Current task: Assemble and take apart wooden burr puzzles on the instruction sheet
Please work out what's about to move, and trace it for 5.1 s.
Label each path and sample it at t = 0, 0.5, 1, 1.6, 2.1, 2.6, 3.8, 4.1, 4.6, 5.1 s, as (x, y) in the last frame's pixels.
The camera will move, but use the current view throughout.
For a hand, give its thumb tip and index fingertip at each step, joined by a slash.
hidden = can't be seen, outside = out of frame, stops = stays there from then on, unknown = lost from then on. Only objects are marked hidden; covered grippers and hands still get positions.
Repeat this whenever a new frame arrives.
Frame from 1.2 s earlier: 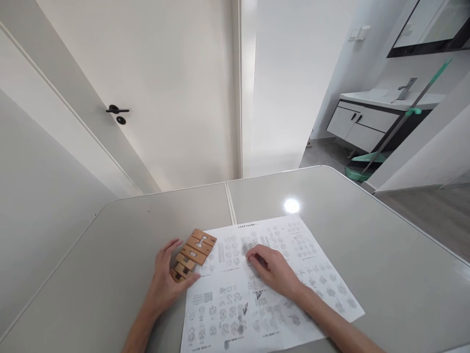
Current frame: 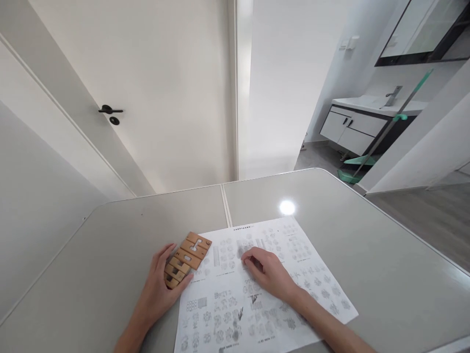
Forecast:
wooden puzzle slat with oval slot: (188, 259) (188, 259) (188, 259) hidden hidden hidden (229, 263) (227, 253) (226, 258) (223, 255)
notched wooden puzzle slat: (194, 249) (194, 249) (194, 249) (196, 250) (198, 249) (211, 251) (240, 261) stops
notched wooden puzzle slat: (200, 240) (200, 240) (200, 240) (200, 241) (201, 239) (215, 240) (247, 249) (245, 248) stops
left hand: (187, 272)/(177, 247) (186, 271)/(178, 247) (187, 271)/(179, 247) (205, 260)/(196, 241) (206, 259)/(199, 241) (216, 262)/(213, 242) (234, 273)/(225, 244) (234, 262)/(223, 240) (231, 265)/(222, 246) (227, 262)/(219, 244)
right hand: (249, 261)/(243, 265) (249, 260)/(243, 264) (248, 260)/(243, 265) (248, 260)/(243, 265) (248, 260)/(243, 265) (242, 280)/(233, 258) (252, 257)/(247, 245) (252, 256)/(247, 247) (250, 255)/(251, 252) (250, 253)/(250, 253)

